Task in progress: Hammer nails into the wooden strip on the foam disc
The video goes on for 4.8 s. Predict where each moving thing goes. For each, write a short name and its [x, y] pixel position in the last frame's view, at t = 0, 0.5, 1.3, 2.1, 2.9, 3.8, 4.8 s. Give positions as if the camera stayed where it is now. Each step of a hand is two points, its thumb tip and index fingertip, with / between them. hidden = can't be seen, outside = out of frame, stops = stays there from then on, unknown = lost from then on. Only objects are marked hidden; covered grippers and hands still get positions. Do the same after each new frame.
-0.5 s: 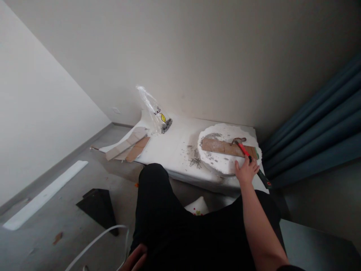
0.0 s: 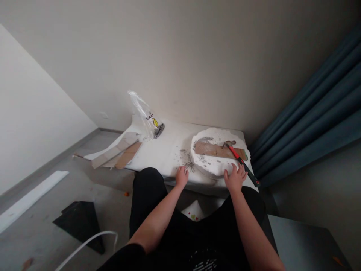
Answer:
claw hammer with red and black handle: [239, 158] [239, 158] [238, 158] [236, 158] [236, 159] [237, 158] [218, 154]
left hand: [186, 171]/[187, 169] [186, 163]/[185, 163] [206, 145]/[206, 145] [206, 146]/[208, 146] [205, 148]/[207, 147] [206, 148]/[208, 146] [206, 149]/[207, 143]
right hand: [226, 169]/[232, 164] [231, 171]/[237, 166] [239, 164]/[242, 158] [238, 161]/[241, 164] [238, 162]/[241, 166] [236, 162]/[239, 164] [221, 164]/[220, 156]

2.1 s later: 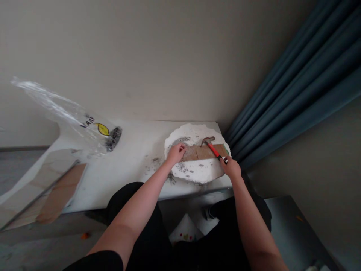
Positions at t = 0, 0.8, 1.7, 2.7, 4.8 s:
claw hammer with red and black handle: [219, 157] [219, 157] [219, 157] [203, 165] hidden
right hand: [221, 159]/[224, 161] [221, 160]/[224, 163] [219, 162]/[222, 162] [208, 176]/[204, 164] unknown

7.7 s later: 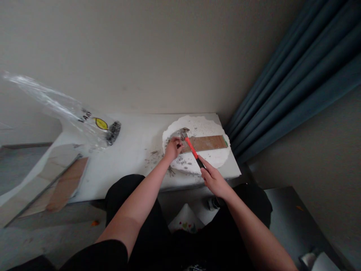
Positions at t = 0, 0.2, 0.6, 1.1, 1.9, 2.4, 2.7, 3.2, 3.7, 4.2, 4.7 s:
claw hammer with red and black handle: [197, 158] [197, 159] [198, 160] [203, 159] [210, 157] [209, 157] [209, 155] [209, 156] [208, 156] [209, 156] [204, 155]
small metal nail: hidden hidden hidden hidden hidden hidden [172, 138] [183, 142] stops
left hand: [183, 147]/[181, 148] [183, 147]/[181, 144] [173, 145]/[175, 140] [158, 141]/[159, 137] [165, 160]/[163, 158] [165, 157]/[161, 156] [171, 140]/[172, 138] [182, 144]/[184, 143] [182, 144]/[183, 143] [183, 144]/[184, 143] [183, 145]/[182, 138]

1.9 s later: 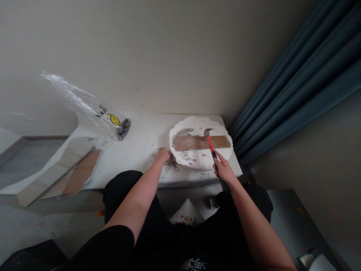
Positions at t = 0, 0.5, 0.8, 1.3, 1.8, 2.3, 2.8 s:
small metal nail: hidden hidden [178, 135] [188, 140] stops
left hand: [170, 156]/[168, 155] [170, 154]/[166, 152] [178, 137]/[179, 135] [187, 141]/[189, 140] [188, 141]/[189, 141] [188, 141]/[189, 141] [188, 143]/[188, 136]

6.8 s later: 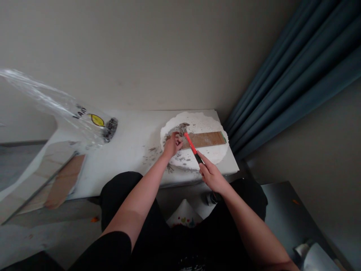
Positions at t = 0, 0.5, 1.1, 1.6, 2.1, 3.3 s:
claw hammer with red and black handle: [196, 154] [196, 157] [207, 153] stops
left hand: [182, 143]/[180, 134] [174, 140]/[175, 131] [159, 151]/[159, 148] unknown
right hand: [198, 165]/[196, 153] [198, 165]/[195, 154] [207, 159]/[207, 149] stops

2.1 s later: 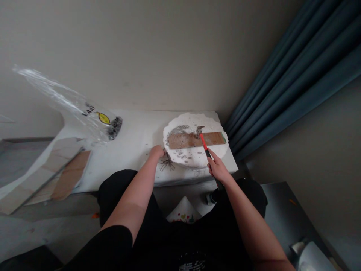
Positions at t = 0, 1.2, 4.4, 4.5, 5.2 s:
claw hammer with red and black handle: [208, 153] [207, 152] [200, 151] stops
left hand: [167, 152]/[165, 150] [184, 139]/[185, 139] [186, 141]/[183, 135] [185, 142]/[183, 135] [178, 142]/[182, 141]
right hand: [207, 158]/[207, 148] [206, 159]/[207, 149] [200, 161]/[198, 150] stops

